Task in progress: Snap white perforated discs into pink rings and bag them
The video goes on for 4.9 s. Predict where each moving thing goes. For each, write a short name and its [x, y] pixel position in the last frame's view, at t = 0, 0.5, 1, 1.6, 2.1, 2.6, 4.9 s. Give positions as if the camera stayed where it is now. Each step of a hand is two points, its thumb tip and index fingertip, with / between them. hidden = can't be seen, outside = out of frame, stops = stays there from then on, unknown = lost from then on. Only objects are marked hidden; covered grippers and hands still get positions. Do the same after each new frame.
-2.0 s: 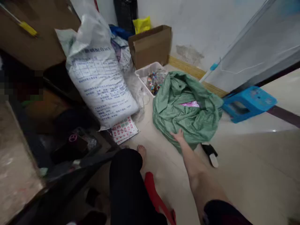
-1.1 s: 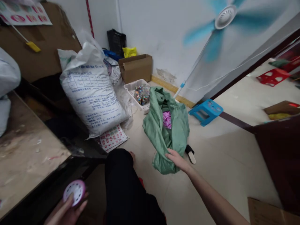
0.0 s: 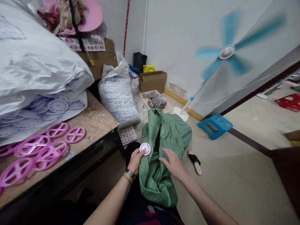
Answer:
green woven sack: [164, 153] [158, 151] [162, 161] outside outside outside outside
white perforated disc in pink ring: [145, 149] [139, 145] [138, 171] outside hidden hidden outside
left hand: [147, 149]/[146, 151] [140, 143]/[141, 144] [140, 174]/[141, 169] outside unknown
right hand: [160, 157]/[159, 151] [160, 161]/[157, 149] [171, 168]/[166, 160] outside/[180, 213] outside/[161, 203] unknown

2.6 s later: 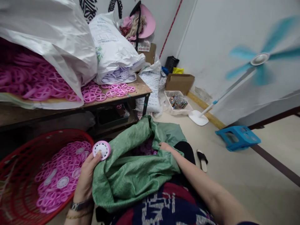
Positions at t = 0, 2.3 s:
green woven sack: [136, 162] [147, 144]
white perforated disc in pink ring: [101, 151] [113, 151]
left hand: [105, 154]/[104, 150] [116, 152]/[114, 152]

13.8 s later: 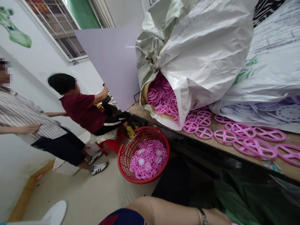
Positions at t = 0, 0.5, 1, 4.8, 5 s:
white perforated disc in pink ring: hidden [239, 223] [226, 216] hidden [206, 184]

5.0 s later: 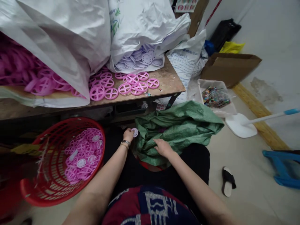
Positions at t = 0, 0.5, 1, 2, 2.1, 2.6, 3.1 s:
green woven sack: [176, 131] [174, 133] [172, 137] [169, 143] stops
white perforated disc in pink ring: [134, 133] [137, 138] [138, 135] [142, 141] [144, 142] [167, 140] hidden
left hand: [135, 128]/[134, 128] [137, 133]/[137, 133] [137, 133]/[138, 132] [143, 142]/[144, 139] [144, 142]/[146, 140] [140, 141]/[142, 136] [134, 120]/[136, 118]
right hand: [155, 147]/[153, 140] [161, 141]/[161, 133] [160, 144]/[161, 142] [143, 141]/[145, 140] [144, 140]/[145, 141] [168, 138]/[168, 137] [146, 99]/[143, 94]

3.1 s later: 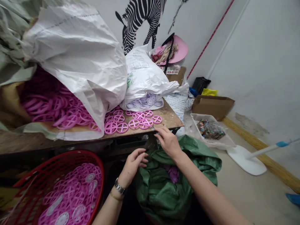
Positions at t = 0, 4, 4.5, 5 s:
pink cross-spoked ring: hidden [137, 151] [140, 149] [137, 121]
left hand: [147, 153]/[146, 151] [136, 149]/[135, 152] [140, 144]/[139, 150] [136, 119]/[136, 121]

